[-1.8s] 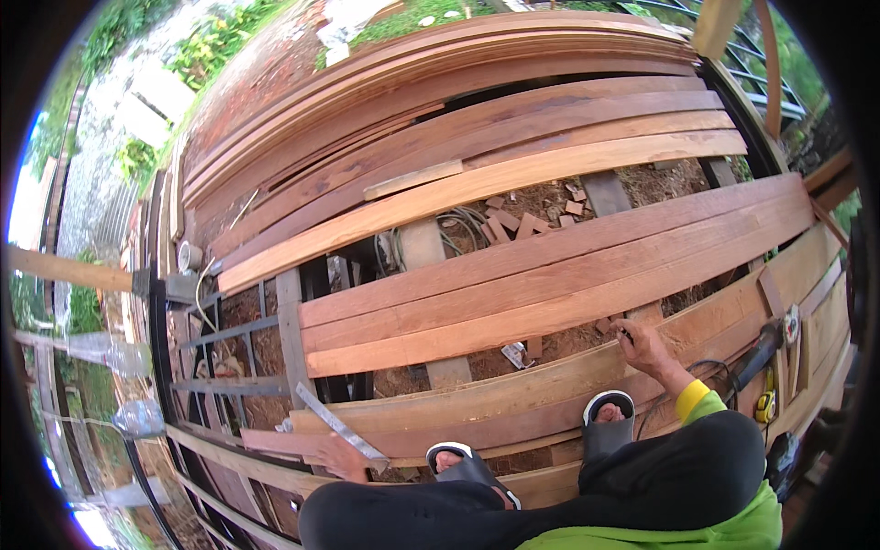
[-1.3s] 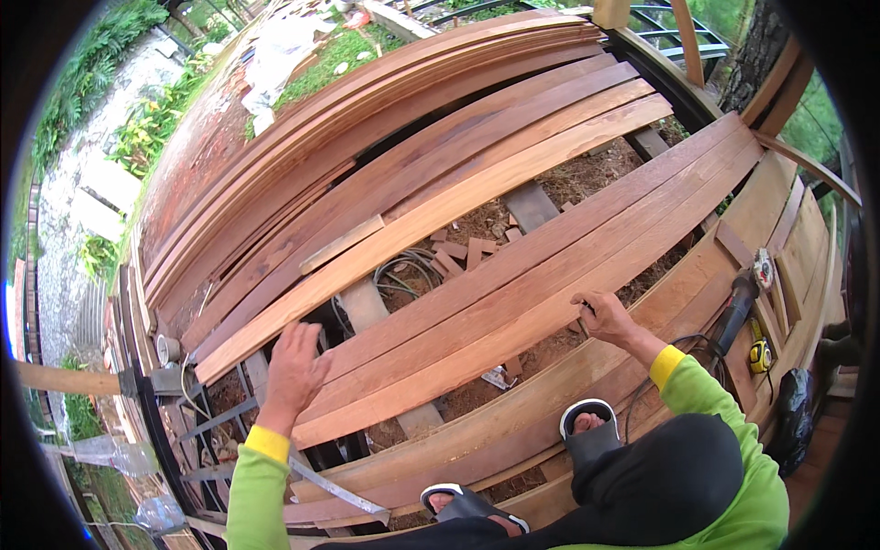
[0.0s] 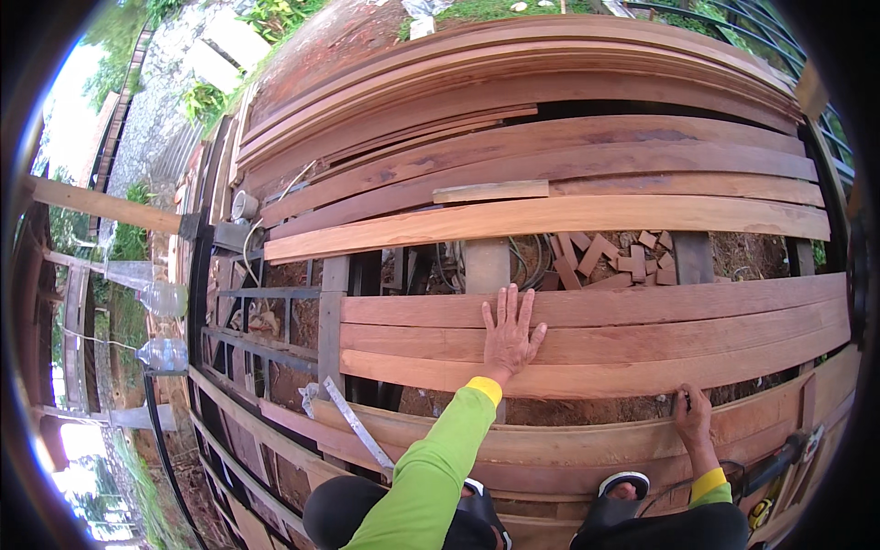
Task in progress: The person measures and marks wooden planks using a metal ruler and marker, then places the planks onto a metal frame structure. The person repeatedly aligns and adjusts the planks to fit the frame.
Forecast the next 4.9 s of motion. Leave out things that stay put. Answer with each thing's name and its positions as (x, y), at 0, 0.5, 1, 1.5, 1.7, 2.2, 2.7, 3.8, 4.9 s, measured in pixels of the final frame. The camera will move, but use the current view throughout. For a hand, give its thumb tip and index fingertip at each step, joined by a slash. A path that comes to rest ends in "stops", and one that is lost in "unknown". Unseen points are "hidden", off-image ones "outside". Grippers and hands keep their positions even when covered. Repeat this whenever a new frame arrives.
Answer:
dark reddish-brown wooden plank: (550, 162) (550, 162) (550, 162) (526, 176) (526, 181) (541, 190) (545, 192) (572, 187) (600, 324)
thin dark marker: (686, 401) (698, 293) hidden hidden hidden hidden hidden hidden hidden
left hand: (543, 325)/(528, 290) (517, 300)/(495, 273) (519, 299)/(496, 273) (524, 301)/(501, 272) (523, 301)/(501, 273) (522, 301)/(499, 274) (519, 302)/(495, 276) (514, 301)/(492, 274) (456, 306)/(517, 269)
right hand: (683, 393)/(683, 388) (690, 288)/(687, 280) (597, 185)/(585, 144) (604, 177)/(595, 143) (606, 172)/(602, 152) (606, 193)/(601, 182) (607, 204)/(600, 182) (596, 190)/(600, 184) (652, 373)/(656, 349)

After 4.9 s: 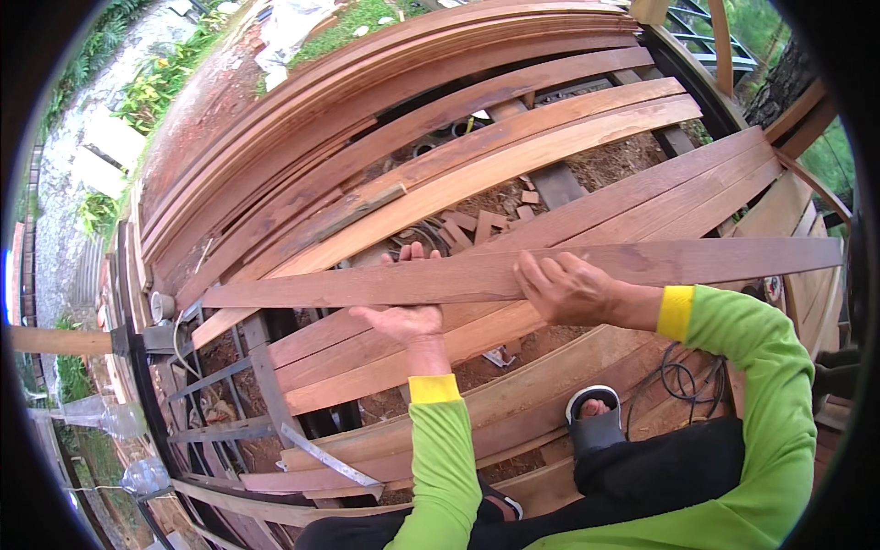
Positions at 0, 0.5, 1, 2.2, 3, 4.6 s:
dark reddish-brown wooden plank: (488, 276) (483, 286) (509, 300) (534, 254) (483, 282) (444, 293)
thin dark marker: hidden hidden hidden (624, 288) (631, 279) (650, 252)
left hand: (349, 310)/(385, 257) (316, 344)/(337, 289) (304, 358)/(336, 305) (383, 327)/(385, 319) (411, 336)/(398, 317) (412, 319)/(419, 304)
right hand: (540, 288)/(530, 265) (570, 393)/(565, 381) (574, 324)/(572, 317) (620, 246)/(628, 249) (630, 235)/(633, 241) (652, 225)/(650, 232)

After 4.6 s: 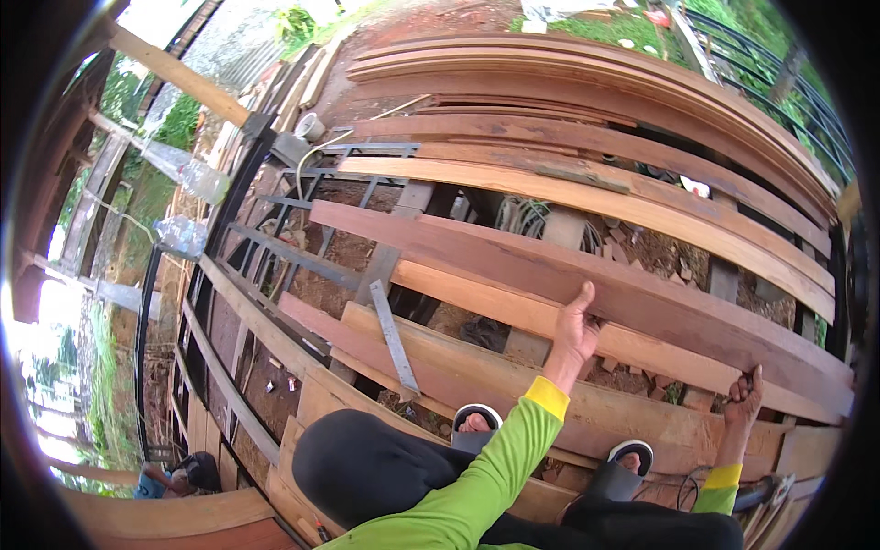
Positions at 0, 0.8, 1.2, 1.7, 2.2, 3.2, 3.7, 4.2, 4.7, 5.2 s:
dark reddish-brown wooden plank: (612, 286) (647, 314) (674, 318) (700, 325) (614, 293) (624, 287) (707, 347) (726, 326) (747, 306) (743, 299)
thin dark marker: (744, 385) (725, 398) (725, 395) (724, 392) hidden hidden hidden (717, 376) (744, 344) (739, 358)
left hand: (584, 283)/(591, 278) (577, 282)/(580, 279) (570, 285)/(574, 279) (555, 276)/(570, 272) (591, 278)/(613, 279) (659, 332)/(652, 322) (658, 363)/(658, 323) (609, 327)/(625, 291) (661, 311)/(673, 260) (661, 301)/(673, 254)
right hand: (760, 366)/(754, 370) (751, 365)/(748, 372) (742, 360)/(741, 371) (754, 359)/(748, 368) (743, 352)/(735, 351) (779, 375)/(771, 372) (763, 371)/(750, 375) (750, 344)/(740, 353) (767, 315)/(765, 328) (757, 327)/(751, 330)

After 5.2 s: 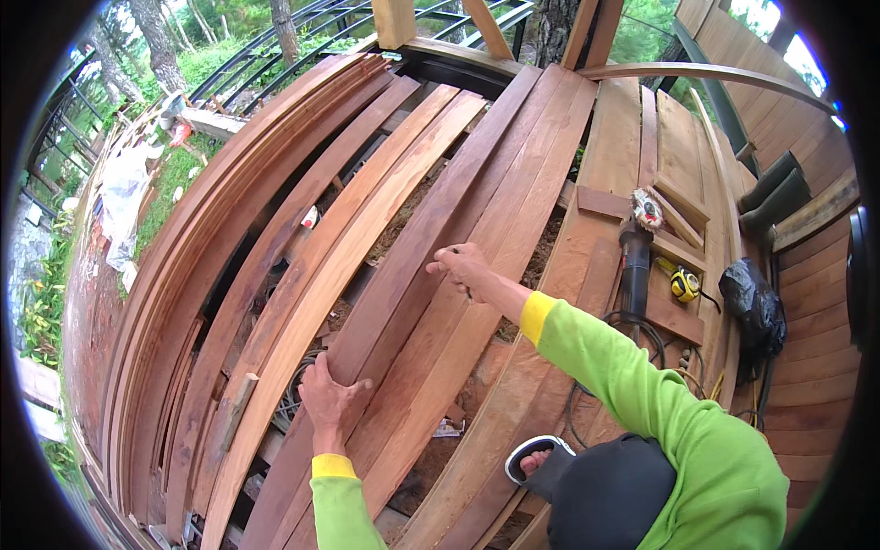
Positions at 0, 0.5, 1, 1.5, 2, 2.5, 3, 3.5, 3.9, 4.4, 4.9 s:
dark reddish-brown wooden plank: (399, 272) (391, 282) (388, 287) (396, 271) (390, 270) (388, 268) (371, 303) (355, 328) (373, 298) (380, 290) (379, 292)
thin dark marker: (465, 289) (478, 291) (474, 304) stops
left hand: (369, 386)/(324, 356) (356, 381)/(325, 349) (356, 381)/(326, 349) (352, 381)/(323, 348) (348, 380)/(320, 348) (343, 377)/(318, 345) (346, 372)/(315, 354) (334, 385)/(304, 379) (325, 385)/(301, 380) (320, 381)/(301, 382) (320, 378)/(304, 382)
right hand: (438, 254)/(439, 263) (464, 292)/(461, 298) (465, 304)/(461, 309) stops

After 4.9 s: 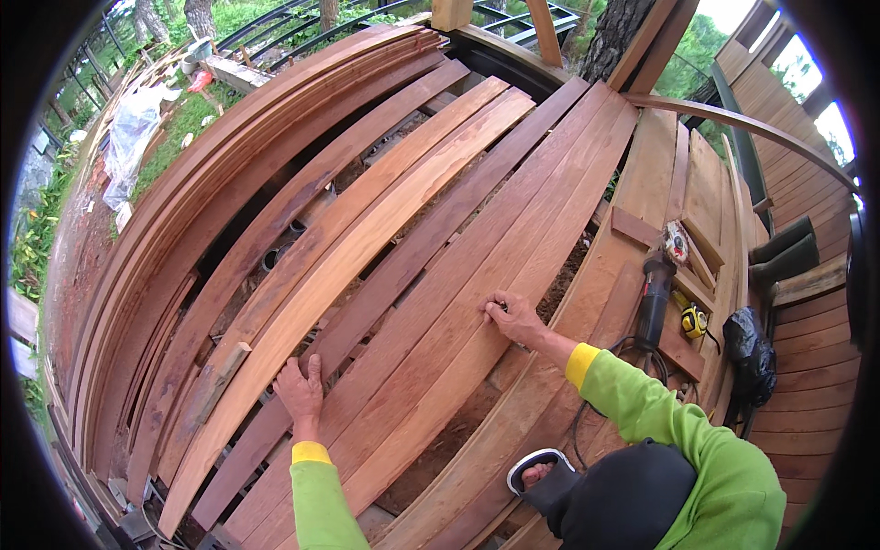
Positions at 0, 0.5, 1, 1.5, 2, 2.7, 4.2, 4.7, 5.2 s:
dark reddish-brown wooden plank: (393, 275) (391, 276) (388, 278) (388, 278) (388, 283) (403, 269) (420, 252) stops
left hand: (316, 358)/(296, 360) (329, 366)/(294, 355) (328, 364)/(297, 357) (326, 362)/(297, 357) (326, 362)/(300, 357) (328, 351)/(308, 351) (351, 323)/(329, 326) stops

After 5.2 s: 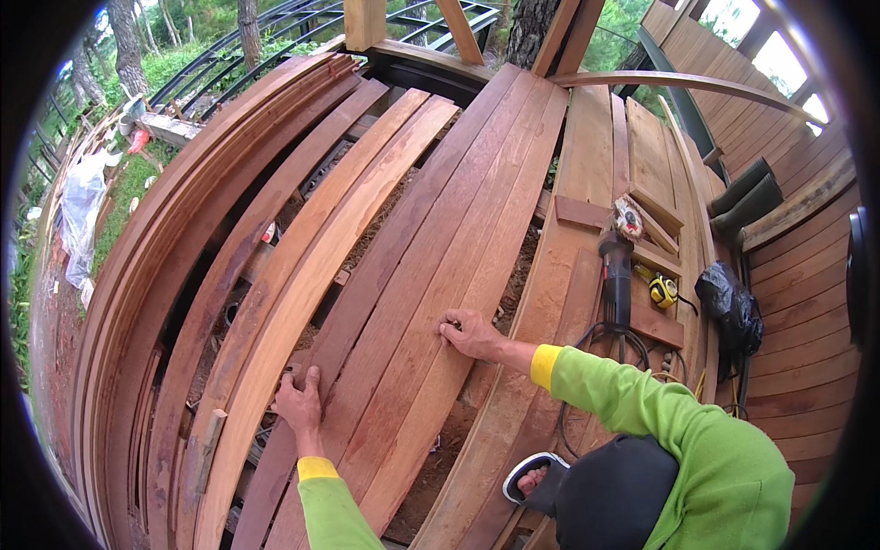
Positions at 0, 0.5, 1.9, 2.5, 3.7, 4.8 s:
dark reddish-brown wooden plank: (367, 286) (369, 288) (369, 269) (373, 270) (316, 375) (358, 288)
left hand: (313, 368)/(297, 379) (316, 371)/(293, 373) (324, 400)/(284, 388) (325, 397)/(290, 386) (336, 386)/(293, 373) (333, 394)/(291, 376)

